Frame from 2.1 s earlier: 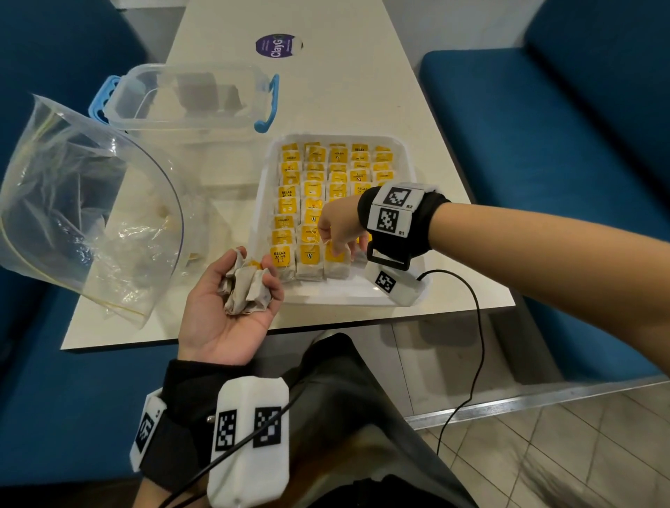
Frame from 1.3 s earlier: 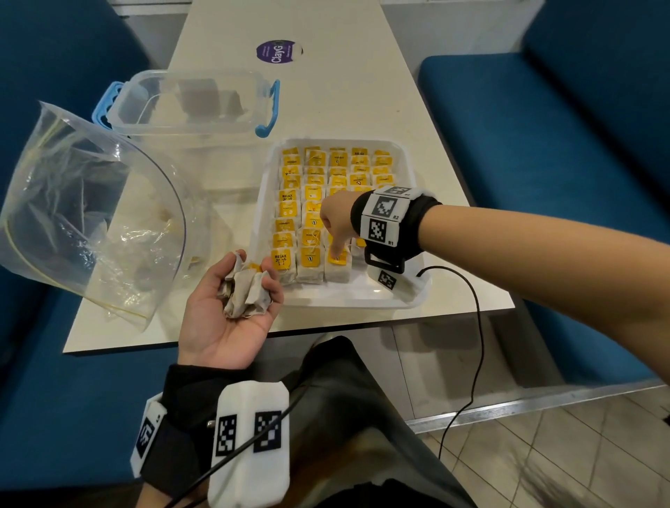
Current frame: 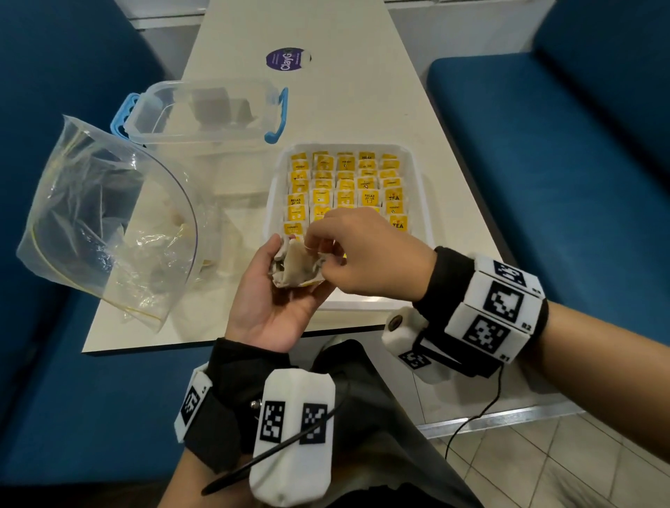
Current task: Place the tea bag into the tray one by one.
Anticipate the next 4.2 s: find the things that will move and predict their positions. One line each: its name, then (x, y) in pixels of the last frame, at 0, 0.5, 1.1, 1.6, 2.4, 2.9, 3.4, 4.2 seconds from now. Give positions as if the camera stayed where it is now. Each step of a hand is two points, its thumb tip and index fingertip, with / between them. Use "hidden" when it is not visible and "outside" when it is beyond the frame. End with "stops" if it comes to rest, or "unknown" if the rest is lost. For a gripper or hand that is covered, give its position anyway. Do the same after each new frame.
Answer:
bunch of tea bags: (295, 265) (297, 264) (288, 265) (281, 266) (280, 273) (278, 275) (283, 281) (274, 281)
tea bag with yellow tag: hidden hidden hidden (290, 270) (364, 244) (378, 247) (380, 270) (372, 267)
left hand: (285, 230)/(306, 237) (283, 230)/(300, 235) (273, 234)/(295, 237) (268, 236)/(284, 240) (270, 241)/(282, 247) (274, 253)/(282, 249) (281, 257)/(287, 253) (265, 254)/(276, 252)
right hand: (324, 255)/(308, 253) (282, 299)/(306, 278) (301, 271)/(274, 237) (308, 282)/(308, 281) (355, 232)/(365, 226) (370, 230)/(360, 227) (377, 248)/(373, 252) (367, 253)/(365, 243)

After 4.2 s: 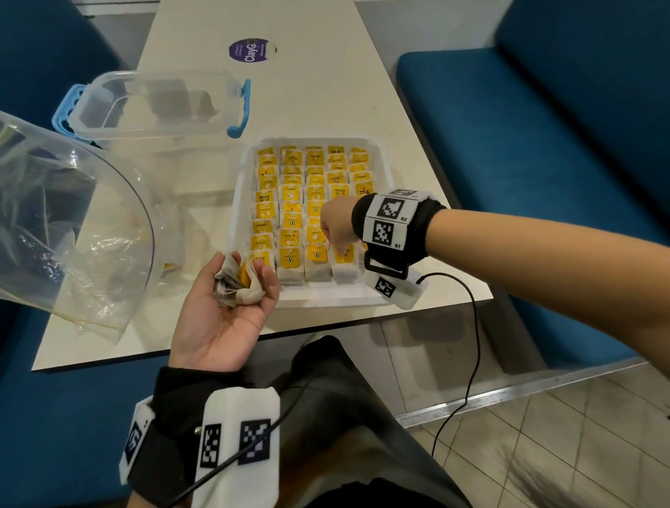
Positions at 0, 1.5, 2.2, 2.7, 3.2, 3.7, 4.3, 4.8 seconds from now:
bunch of tea bags: (239, 282) (269, 268) (270, 267) (263, 273) (263, 275) (256, 273) stops
tea bag with yellow tag: hidden hidden (309, 265) (337, 227) (379, 247) (375, 265) (373, 262) (368, 261)
left hand: (228, 254)/(241, 252) (260, 233)/(284, 236) (263, 234)/(285, 239) (255, 243)/(272, 251) (262, 245)/(269, 251) (247, 246)/(257, 248) (243, 246)/(256, 248) (249, 238)/(258, 245)
right hand: (339, 248)/(337, 239) (270, 287)/(270, 258) (306, 245)/(304, 241) (340, 217)/(349, 209) (378, 233)/(368, 235) (373, 246)/(372, 246) (368, 238)/(365, 237) (285, 231)/(294, 217)

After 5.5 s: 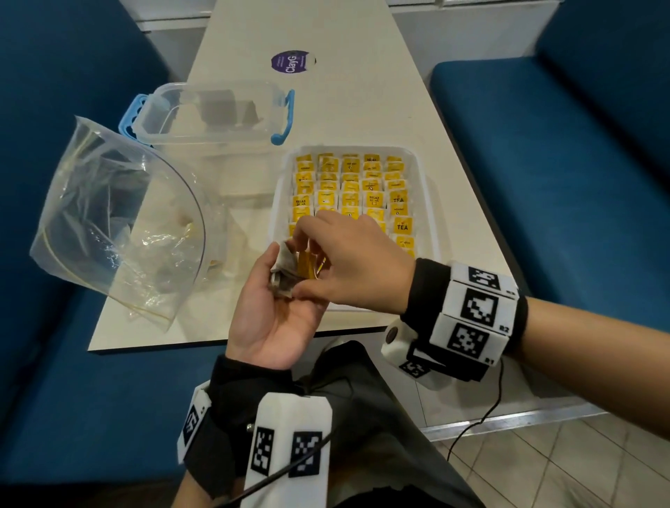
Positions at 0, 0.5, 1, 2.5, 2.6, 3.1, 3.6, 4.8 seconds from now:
bunch of tea bags: (287, 270) (283, 275) (281, 280) (260, 288) (258, 288) (240, 295) (222, 303) (215, 303)
tea bag with yellow tag: hidden (304, 259) (316, 270) (326, 235) (332, 240) (315, 255) (300, 281) (298, 281)
left hand: (277, 243)/(300, 239) (271, 241)/(292, 237) (278, 245)/(296, 241) (259, 254)/(273, 249) (255, 254)/(270, 249) (241, 267)/(253, 256) (216, 273)/(232, 262) (204, 270)/(220, 262)
right hand: (286, 285)/(291, 248) (315, 252)/(293, 247) (307, 249)/(303, 246) (328, 213)/(323, 211) (328, 215)/(323, 215) (318, 232)/(302, 224) (296, 259)/(287, 271) (289, 258)/(285, 256)

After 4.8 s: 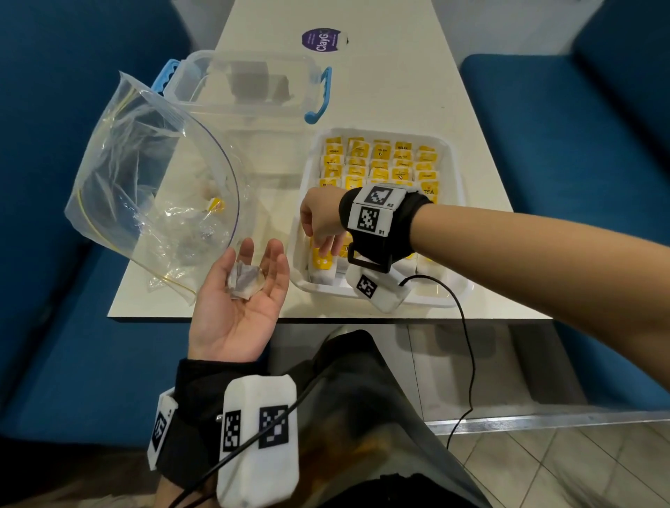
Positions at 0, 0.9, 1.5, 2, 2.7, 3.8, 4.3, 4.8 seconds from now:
bunch of tea bags: (244, 280) (312, 259) (308, 254) (312, 256) (310, 256) hidden hidden hidden
tea bag with yellow tag: hidden hidden (333, 258) (338, 255) (353, 248) (352, 263) stops
left hand: (236, 244)/(252, 238) (310, 227)/(331, 224) (302, 231)/(340, 224) (309, 232)/(349, 223) (309, 230)/(346, 230) (262, 244)/(297, 232) (258, 245)/(291, 233) (253, 245)/(286, 233)
right hand: (315, 241)/(311, 239) (311, 269)/(310, 245) (347, 241)/(316, 233) (340, 251)/(326, 235) (350, 237)/(326, 232) (354, 252)/(351, 243) (354, 247)/(350, 240) (349, 251)/(349, 246)

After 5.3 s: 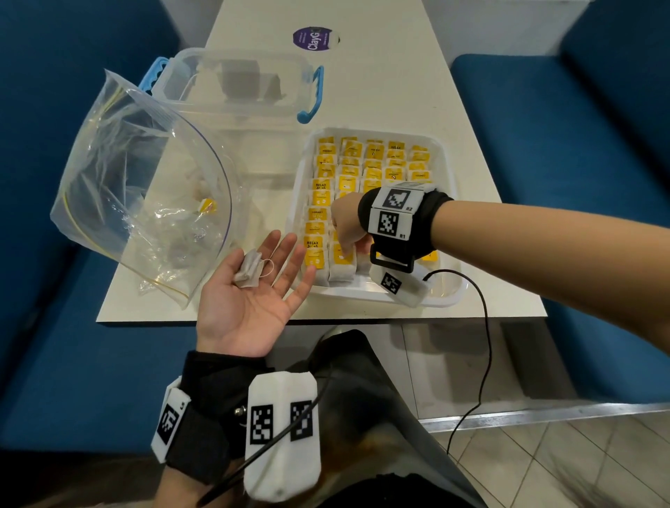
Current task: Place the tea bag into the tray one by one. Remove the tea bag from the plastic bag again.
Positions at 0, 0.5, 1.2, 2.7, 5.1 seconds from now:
tea bag with yellow tag: (249, 269) (286, 261) (314, 247) hidden hidden
left hand: (246, 244)/(280, 233) (286, 236)/(298, 246) (298, 228)/(332, 237) unknown
right hand: (342, 248)/(345, 245) (284, 229)/(294, 215) (316, 242)/(296, 218) unknown

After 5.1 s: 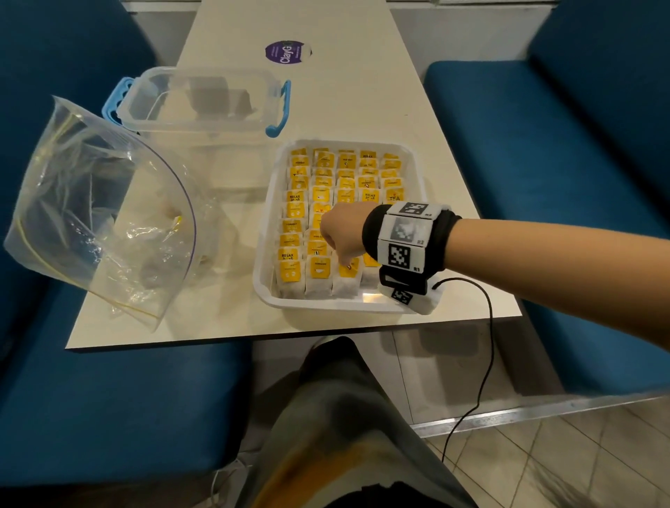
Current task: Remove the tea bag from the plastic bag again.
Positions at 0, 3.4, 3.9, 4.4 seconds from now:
clear plastic zip bag: (115, 213) (164, 267) (162, 269) (152, 280)

